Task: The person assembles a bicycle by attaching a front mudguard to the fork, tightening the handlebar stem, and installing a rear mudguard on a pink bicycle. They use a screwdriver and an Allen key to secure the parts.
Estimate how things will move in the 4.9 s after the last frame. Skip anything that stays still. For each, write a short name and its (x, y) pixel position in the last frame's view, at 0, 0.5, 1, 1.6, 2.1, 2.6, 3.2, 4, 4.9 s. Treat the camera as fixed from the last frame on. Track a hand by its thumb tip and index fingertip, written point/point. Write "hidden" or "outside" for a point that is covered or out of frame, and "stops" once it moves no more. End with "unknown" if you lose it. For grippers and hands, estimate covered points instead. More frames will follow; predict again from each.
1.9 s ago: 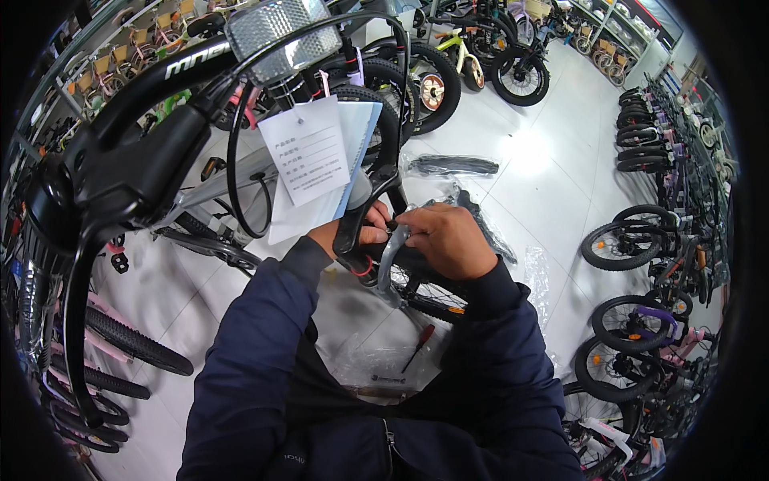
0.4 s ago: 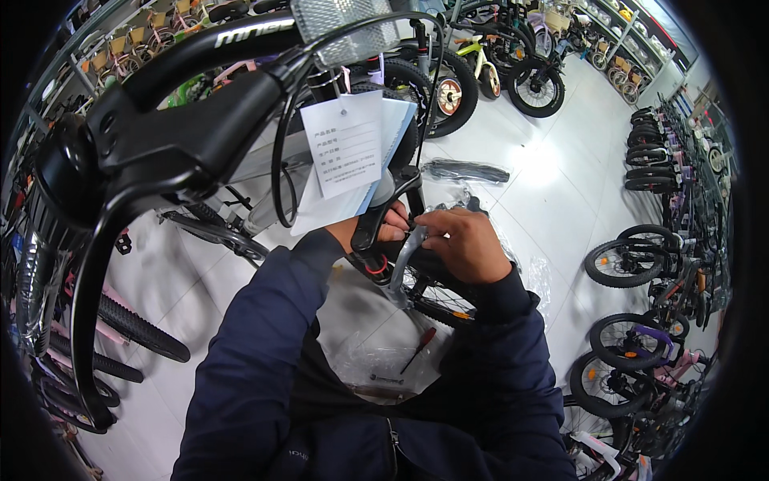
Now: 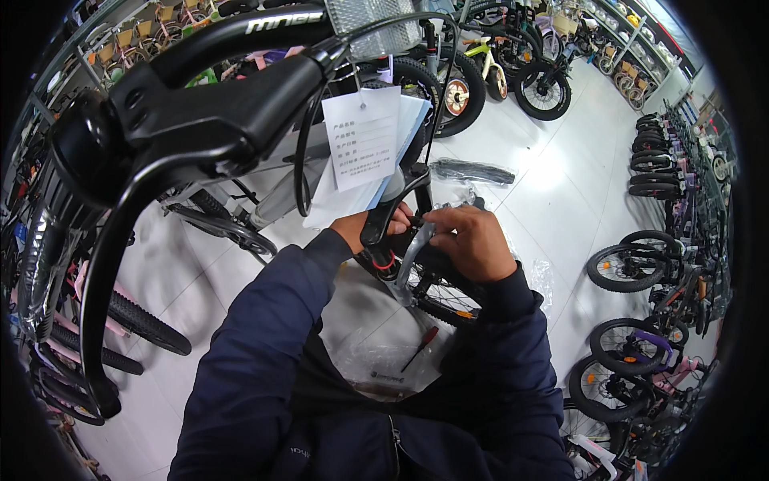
left hand: (405, 228)/(405, 226) (397, 219)/(393, 215) (402, 215)/(405, 205) (411, 223)/(414, 219) (410, 226)/(410, 220) (402, 218)/(401, 208) (393, 216)/(389, 205) (414, 220)/(411, 217) (411, 230)/(411, 223)
right hand: (440, 238)/(431, 219) (437, 239)/(430, 219) (438, 240)/(429, 217) (436, 239)/(430, 221) (435, 240)/(433, 216) (430, 262)/(443, 236) (430, 260)/(442, 238) (429, 258)/(440, 243) (427, 257)/(441, 247)

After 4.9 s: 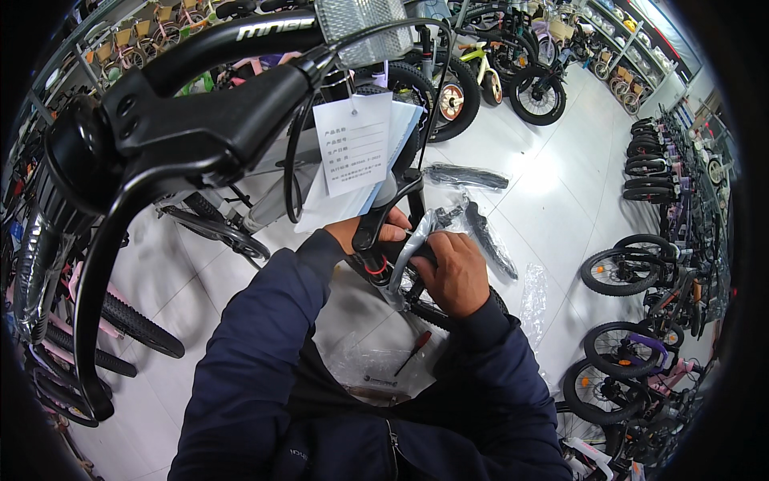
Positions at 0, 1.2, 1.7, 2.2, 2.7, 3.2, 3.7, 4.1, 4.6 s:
left hand: (404, 235)/(404, 228) (403, 231)/(402, 230) (403, 232)/(405, 232) (403, 229)/(405, 228) (389, 228)/(399, 225) (390, 235)/(404, 232) (388, 228)/(394, 231) (352, 208)/(354, 196) outside
right hand: (419, 262)/(433, 252) (419, 261)/(433, 252) (419, 261)/(433, 251) (418, 263)/(430, 246) (418, 262)/(430, 245) (417, 261)/(430, 246) (418, 260)/(431, 249) (412, 259)/(426, 243) (405, 251)/(420, 234)

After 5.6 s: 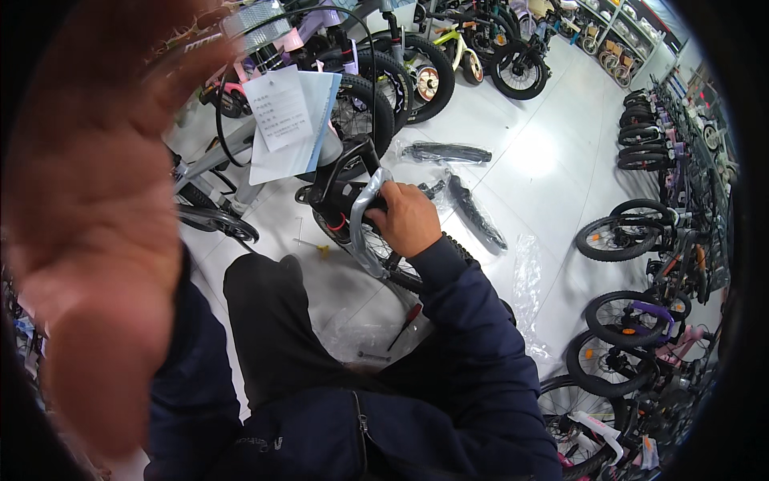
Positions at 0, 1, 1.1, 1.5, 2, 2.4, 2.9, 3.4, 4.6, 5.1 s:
red-handled screwdriver: (408, 321) (405, 331) (403, 335) (420, 310) (471, 224) (474, 213) (471, 214) (467, 219) stops
short black front mudguard: (369, 201) (384, 217) (383, 220) (387, 221) (392, 211) (390, 210) stops
left hand: (218, 235)/(224, 129) (348, 200)/(351, 186) (350, 203)/(351, 189) (352, 205)/(356, 191) (363, 194)/(365, 188) (322, 159)/(338, 162) (313, 155)/(345, 159) (333, 187)/(356, 176) stops
right hand: (372, 212)/(384, 194) (401, 328)/(408, 327) (402, 323)/(411, 322) (392, 326)/(401, 325) (473, 223)/(491, 196) (492, 218)/(508, 206) (486, 221)/(504, 206) (488, 217)/(490, 213) (491, 218)/(491, 206) (496, 215)/(491, 207)

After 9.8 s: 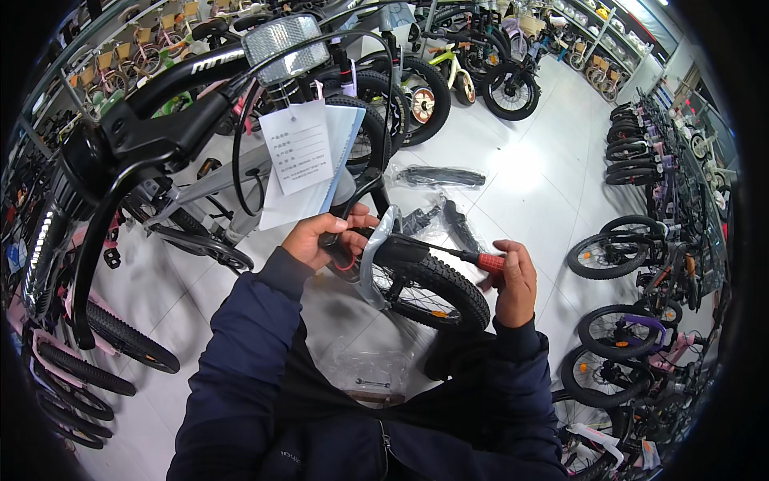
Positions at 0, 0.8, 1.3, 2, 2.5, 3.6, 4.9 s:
left hand: (338, 223)/(365, 212) (366, 283)/(364, 258) (383, 254)/(382, 209) (380, 249)/(385, 212) (379, 252)/(383, 216) stops
right hand: (496, 255)/(493, 247) (493, 247)/(481, 256) (485, 248)/(476, 258) (478, 255)/(477, 249) (487, 250)/(483, 247) (478, 260)/(482, 249) (478, 260)/(477, 263)

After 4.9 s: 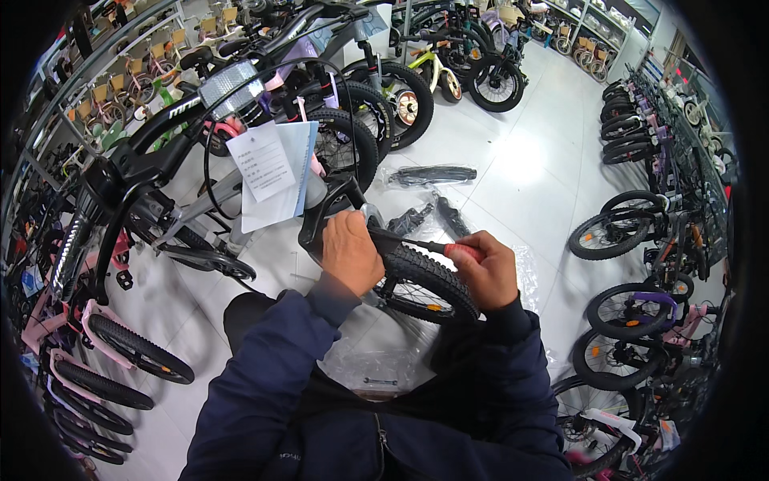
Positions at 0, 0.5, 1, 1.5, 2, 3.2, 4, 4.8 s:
left hand: (366, 247)/(363, 219) (378, 247)/(368, 221) (382, 245)/(370, 224) (381, 245)/(370, 224) stops
right hand: (454, 247)/(457, 251) (449, 261)/(450, 244) (447, 259)/(442, 233) (445, 255)/(442, 235) (441, 252)/(439, 230) (436, 249)/(450, 242) (435, 249)/(450, 252) (441, 249)/(450, 236)

